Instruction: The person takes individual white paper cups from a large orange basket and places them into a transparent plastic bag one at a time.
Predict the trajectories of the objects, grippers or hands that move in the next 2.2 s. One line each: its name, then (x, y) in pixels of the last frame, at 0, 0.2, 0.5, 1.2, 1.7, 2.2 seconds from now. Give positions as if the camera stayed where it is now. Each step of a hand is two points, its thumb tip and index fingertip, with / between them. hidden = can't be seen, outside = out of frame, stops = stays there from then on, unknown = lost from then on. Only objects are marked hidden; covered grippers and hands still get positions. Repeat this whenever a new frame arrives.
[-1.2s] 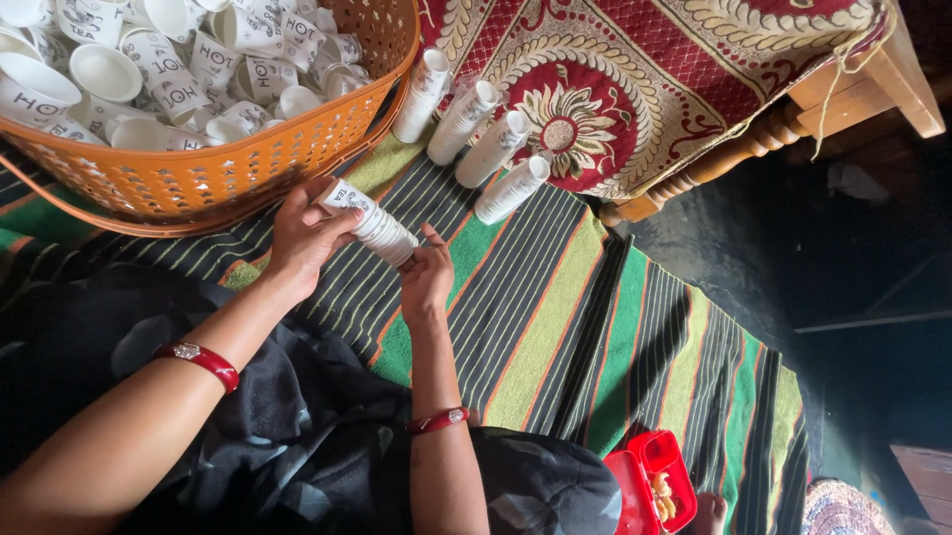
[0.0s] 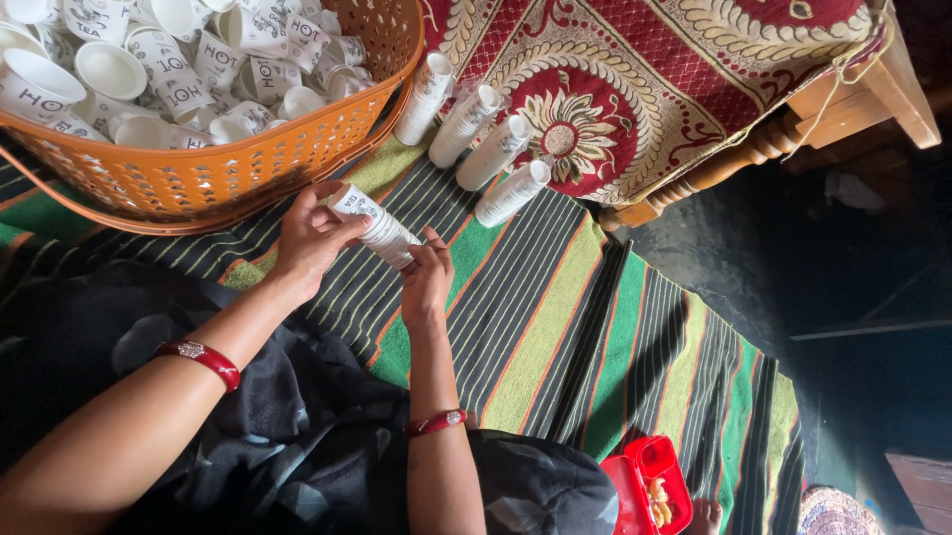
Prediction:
right hand: (420, 247)/(427, 228) (417, 245)/(427, 229) (414, 245)/(427, 230) (407, 242)/(428, 231) stops

